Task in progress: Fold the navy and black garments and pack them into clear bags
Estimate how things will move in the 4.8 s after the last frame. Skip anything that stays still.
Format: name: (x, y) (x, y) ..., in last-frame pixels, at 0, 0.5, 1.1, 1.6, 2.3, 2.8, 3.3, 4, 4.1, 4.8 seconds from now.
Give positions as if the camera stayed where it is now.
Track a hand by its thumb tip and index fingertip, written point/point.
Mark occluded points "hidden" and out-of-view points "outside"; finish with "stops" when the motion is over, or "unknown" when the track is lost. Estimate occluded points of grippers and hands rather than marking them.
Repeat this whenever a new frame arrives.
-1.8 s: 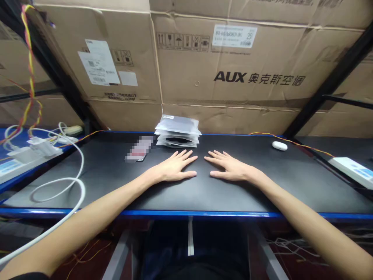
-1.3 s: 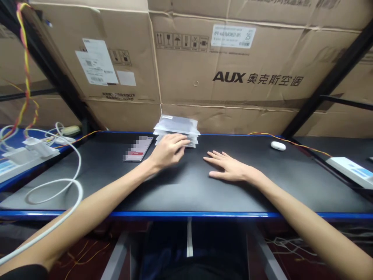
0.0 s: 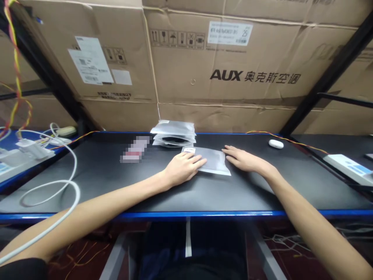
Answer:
frosted clear zip bag: (207, 160) (207, 159) (206, 159) (206, 156) (205, 156) (199, 157) stops
navy garment: hidden hidden hidden hidden hidden hidden (200, 167) (203, 165) (203, 164) (203, 177)
left hand: (198, 168)/(205, 161) (188, 173)/(202, 160) (179, 169)/(184, 170) (182, 170)/(183, 170) (180, 167)/(180, 170) (174, 163)/(172, 165) (177, 170)/(183, 166) (201, 169)/(206, 154) (203, 167)/(206, 156) (186, 177)/(207, 181)
right hand: (225, 158)/(220, 151) (219, 159)/(215, 150) (220, 160)/(215, 151) (193, 174)/(190, 170) (201, 169)/(199, 166) (225, 169)/(222, 168) (226, 168)/(227, 171) (222, 172)/(222, 173) (222, 172)/(222, 174) (226, 168)/(229, 173)

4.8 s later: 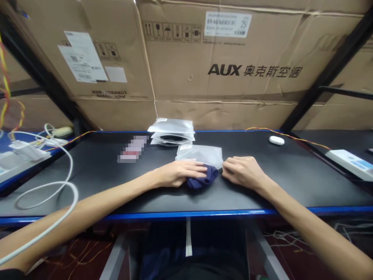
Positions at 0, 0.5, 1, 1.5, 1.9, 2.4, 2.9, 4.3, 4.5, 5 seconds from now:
frosted clear zip bag: (200, 156) (204, 154) (212, 152) (213, 138) stops
navy garment: (202, 176) (203, 185) (206, 188) (202, 179) (200, 171) (203, 163) (198, 160) (198, 159) (197, 160) (192, 159)
left hand: (185, 176)/(206, 180) (178, 188)/(204, 194) (188, 195)/(206, 198) (186, 187)/(204, 185) (177, 178)/(200, 169) (196, 176)/(200, 165) (195, 167)/(195, 166) (193, 170)/(190, 167) (183, 157)/(182, 157) (155, 159)/(156, 162)
right hand: (225, 166)/(229, 171) (227, 165)/(223, 159) (223, 167)/(222, 162) (219, 151)/(220, 146) (220, 148)/(218, 141) (220, 150)/(214, 147) (206, 166)/(205, 156) (214, 169)/(208, 156) (217, 169)/(210, 158) (224, 168)/(218, 158)

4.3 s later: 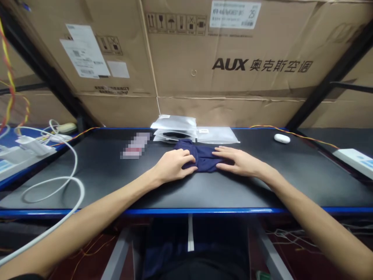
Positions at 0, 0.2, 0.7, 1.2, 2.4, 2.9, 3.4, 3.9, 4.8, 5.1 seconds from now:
navy garment: (201, 156) (201, 157) (195, 157) (199, 158) (200, 172) (203, 172) (201, 174) (202, 173) (201, 176) (201, 176)
left hand: (196, 167)/(193, 164) (187, 154)/(186, 154) (158, 156)/(159, 159) (176, 155)/(178, 153) (177, 171)/(176, 173) (186, 157)/(190, 156) (184, 145)/(186, 142) (188, 158)/(191, 151) (196, 178)/(200, 159) (178, 140)/(185, 136)
right hand: (218, 166)/(212, 154) (220, 167)/(213, 156) (228, 166)/(221, 156) (229, 161)/(228, 162) (243, 178)/(236, 176) (236, 160)/(232, 157) (230, 144)/(230, 143) (231, 144)/(229, 145) (213, 176)/(205, 157) (213, 177)/(206, 156)

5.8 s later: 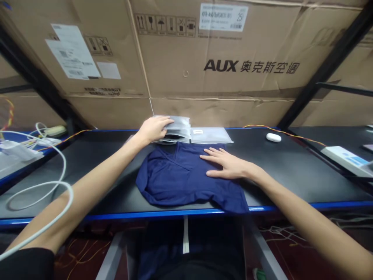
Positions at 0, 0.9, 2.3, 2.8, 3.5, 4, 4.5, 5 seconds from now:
frosted clear zip bag: (173, 123) (204, 157) (200, 155) (195, 155) (190, 154) stops
left hand: (165, 129)/(173, 121) (195, 163)/(206, 157) (172, 170)/(174, 171) (169, 167)/(170, 169) (160, 159)/(162, 162) (185, 176)/(195, 169) (190, 167)/(196, 152) (189, 164)/(194, 162)
right hand: (207, 176)/(200, 157) (223, 146)/(218, 146) unknown

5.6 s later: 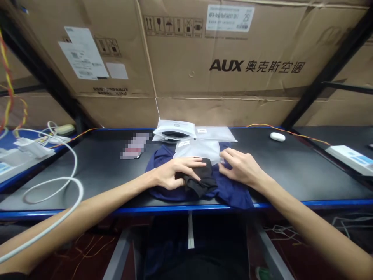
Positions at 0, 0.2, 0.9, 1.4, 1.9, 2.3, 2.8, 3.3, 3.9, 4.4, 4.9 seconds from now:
frosted clear zip bag: (198, 150) (197, 149) (207, 145) (217, 143) (214, 134) stops
black garment: (199, 178) (197, 180) (197, 179) (195, 180) (197, 177) (197, 176) (206, 161) (203, 163) (227, 157) (219, 157) (205, 162)
left hand: (178, 180)/(202, 182) (180, 185)/(204, 184) (183, 187)/(201, 188) (179, 184)/(196, 186) (178, 187)/(204, 178) (177, 174)/(202, 167) (194, 164)/(199, 154) (190, 170)/(202, 158) (227, 163)/(225, 153) (215, 160)/(213, 155) (182, 162)/(176, 161)
right hand: (222, 161)/(220, 158) (220, 163)/(208, 158) (232, 152)/(220, 149) (243, 143)/(233, 140) (234, 136)/(227, 135) (231, 143)/(223, 137) (229, 169)/(220, 160) (234, 171)/(226, 159) (238, 165)/(229, 155) (231, 166)/(221, 156) (233, 169)/(222, 159)

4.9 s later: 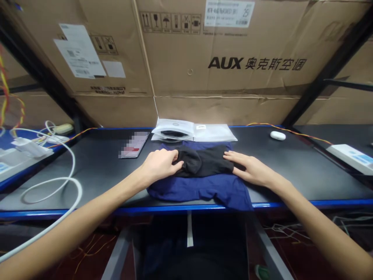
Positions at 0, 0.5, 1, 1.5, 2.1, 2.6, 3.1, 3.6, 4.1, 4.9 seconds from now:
black garment: (203, 161) (204, 161) (193, 161) (194, 161) (193, 169) (193, 174) stops
left hand: (181, 161)/(175, 161) (199, 168)/(195, 165) (154, 158)/(146, 160) (166, 158)/(169, 153) (155, 180)/(157, 182) (173, 167)/(171, 169) (183, 158)/(185, 160) (183, 142)/(182, 144) (187, 152)/(190, 146) (193, 172)/(198, 152)
right hand: (232, 168)/(222, 158) (232, 168)/(222, 158) (232, 167)/(222, 158) (232, 162)/(224, 159) (249, 186)/(241, 184) (240, 176)/(234, 173) (235, 158)/(230, 157) (228, 144)/(229, 146) (220, 150)/(216, 146) (210, 169)/(205, 152)

